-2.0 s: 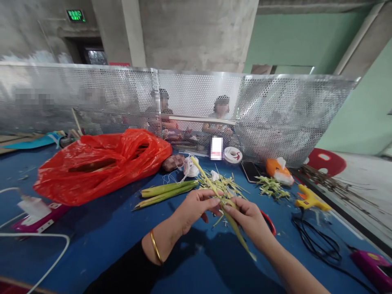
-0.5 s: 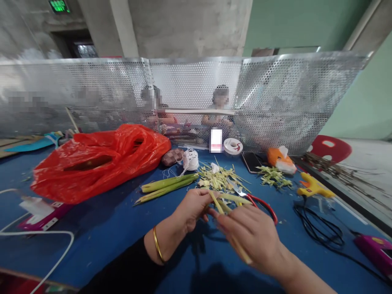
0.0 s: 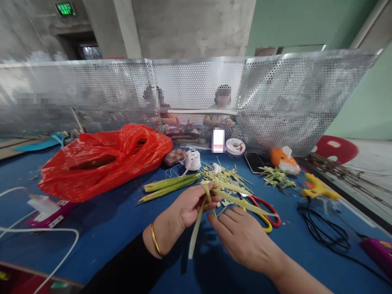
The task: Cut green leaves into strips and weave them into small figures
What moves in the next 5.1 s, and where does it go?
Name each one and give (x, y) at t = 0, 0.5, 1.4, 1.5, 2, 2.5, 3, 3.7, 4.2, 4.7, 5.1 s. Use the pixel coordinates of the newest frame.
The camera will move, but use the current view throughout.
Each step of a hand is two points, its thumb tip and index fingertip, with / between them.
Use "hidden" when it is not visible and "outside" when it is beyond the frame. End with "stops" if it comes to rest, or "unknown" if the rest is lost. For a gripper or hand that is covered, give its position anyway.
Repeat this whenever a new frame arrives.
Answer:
pale green woven leaf strip figure: (208, 194) (215, 199) (218, 196) (219, 197) (221, 202) (216, 195) (226, 204) (221, 201) (222, 209) (232, 206) (232, 209)
left hand: (212, 184)/(216, 187) (224, 191)/(224, 196) (218, 183)/(221, 186) (220, 184)/(222, 188) (226, 192)/(230, 194) (216, 186)/(222, 192) (233, 198)/(231, 210) (225, 198)/(224, 206) (230, 211)/(230, 215) (234, 204)/(237, 212) (234, 207)/(237, 217)
right hand: (219, 228)/(207, 221) (213, 224)/(207, 225) (234, 194)/(232, 193) (234, 194)/(231, 191) (228, 197)/(223, 198) (229, 205)/(223, 201) (231, 196)/(236, 204) (234, 207)/(229, 206) (230, 204)/(224, 206) (240, 191)/(235, 202) (240, 191)/(235, 196)

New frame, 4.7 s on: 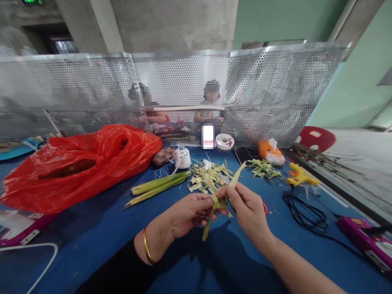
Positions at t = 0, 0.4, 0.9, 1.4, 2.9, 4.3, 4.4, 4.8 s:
left hand: (219, 200)/(224, 208) (220, 203)/(224, 213) (221, 204)/(226, 213) (220, 202)/(225, 215) (220, 204)/(226, 214) (214, 191)/(213, 198) (212, 190)/(212, 197) (209, 191)/(209, 198)
right hand: (226, 187)/(222, 198) (225, 186)/(221, 192) (227, 183)/(222, 180) (228, 182)/(220, 184) (228, 201)/(232, 208) (218, 192)/(215, 200) (217, 193)/(210, 193) (212, 201)/(211, 197)

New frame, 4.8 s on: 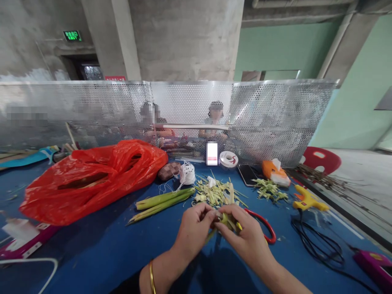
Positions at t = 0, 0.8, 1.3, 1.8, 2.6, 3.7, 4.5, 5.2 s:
pale green woven leaf strip figure: (223, 221) (222, 221) (225, 223) (226, 224) (226, 226) (207, 204) (211, 204) (211, 212)
left hand: (217, 210)/(217, 218) (222, 207)/(227, 220) (222, 208)/(225, 235) (223, 211)/(229, 226) (230, 217)/(233, 250) (216, 207)/(218, 205) (215, 202)/(222, 204) (224, 218)/(221, 222)
right hand: (219, 222)/(218, 216) (219, 226)/(217, 204) (226, 207)/(225, 214) (232, 206)/(234, 223) (231, 209)/(232, 225) (229, 226)/(226, 237) (210, 248)/(211, 259) (226, 220)/(234, 237)

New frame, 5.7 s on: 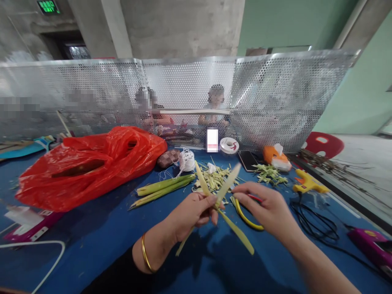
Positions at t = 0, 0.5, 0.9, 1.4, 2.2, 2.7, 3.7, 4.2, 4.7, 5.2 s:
pale green woven leaf strip figure: (216, 206) (230, 230) (232, 220) (234, 232) (230, 226) (226, 210) (216, 192) (217, 197) (213, 191) (216, 199)
left hand: (222, 196)/(225, 211) (243, 231)/(245, 252) (235, 211)/(235, 220) (243, 234)/(236, 242) (240, 228)/(236, 236) (231, 205)/(234, 218) (222, 199)/(224, 196) (222, 199)/(222, 198) (219, 197)/(220, 196) (225, 199)/(220, 205)
right hand: (234, 196)/(233, 201) (223, 206)/(230, 218) (229, 196)/(234, 208) (226, 202)/(232, 213) (233, 194)/(229, 200) (224, 196)/(230, 209) (219, 201)/(219, 206) (213, 214)/(216, 230) (222, 198)/(221, 207) (227, 198)/(226, 204)

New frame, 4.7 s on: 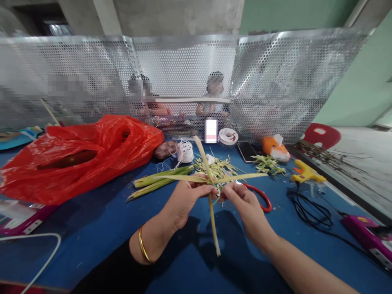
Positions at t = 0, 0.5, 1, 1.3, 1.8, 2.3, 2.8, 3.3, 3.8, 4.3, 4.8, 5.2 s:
pale green woven leaf strip figure: (212, 182) (214, 190) (213, 185) (215, 192) (222, 203) (226, 212) (227, 218) (215, 189) (214, 189) (213, 186) (219, 190) (203, 176)
left hand: (218, 188)/(219, 186) (224, 189)/(219, 195) (218, 183)/(217, 189) (215, 182)/(221, 192) (229, 204)/(226, 211) (231, 204)/(236, 217) (238, 221)/(237, 234) (215, 185)/(224, 191) (213, 184)/(217, 190) (214, 180)/(213, 193) (223, 189)/(223, 196) (207, 175)/(207, 178)
right hand: (221, 188)/(220, 197) (226, 189)/(225, 194) (225, 189)/(223, 190) (232, 179)/(228, 181) (225, 186)/(225, 193) (236, 179)/(238, 188) (219, 198)/(227, 204) (238, 176)/(234, 176) (213, 195)/(212, 191) (214, 194)/(216, 196) (216, 193)/(220, 201) (216, 197)/(221, 205)

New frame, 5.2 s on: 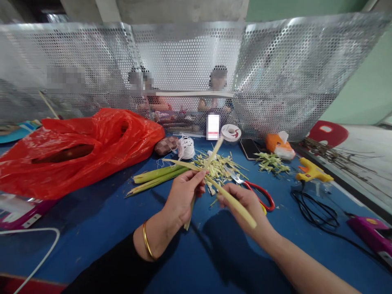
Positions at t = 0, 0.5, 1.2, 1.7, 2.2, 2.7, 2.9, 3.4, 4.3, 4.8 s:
pale green woven leaf strip figure: (204, 174) (220, 190) (220, 192) (214, 185) (210, 180) (210, 185) (209, 183) (208, 182) (208, 183) (209, 186)
left hand: (209, 172)/(209, 176) (219, 182)/(217, 195) (224, 188)/(224, 198) (221, 185)/(221, 187) (215, 181)/(216, 178) (217, 181)/(216, 187) stops
right hand: (218, 196)/(223, 204) (224, 182)/(219, 185) (226, 180)/(225, 189) (207, 202)/(207, 217) (214, 192)/(215, 200) (223, 194)/(217, 192) (221, 195)/(212, 192) (218, 193)/(214, 185) (216, 196)/(209, 187) (214, 197)/(209, 188)

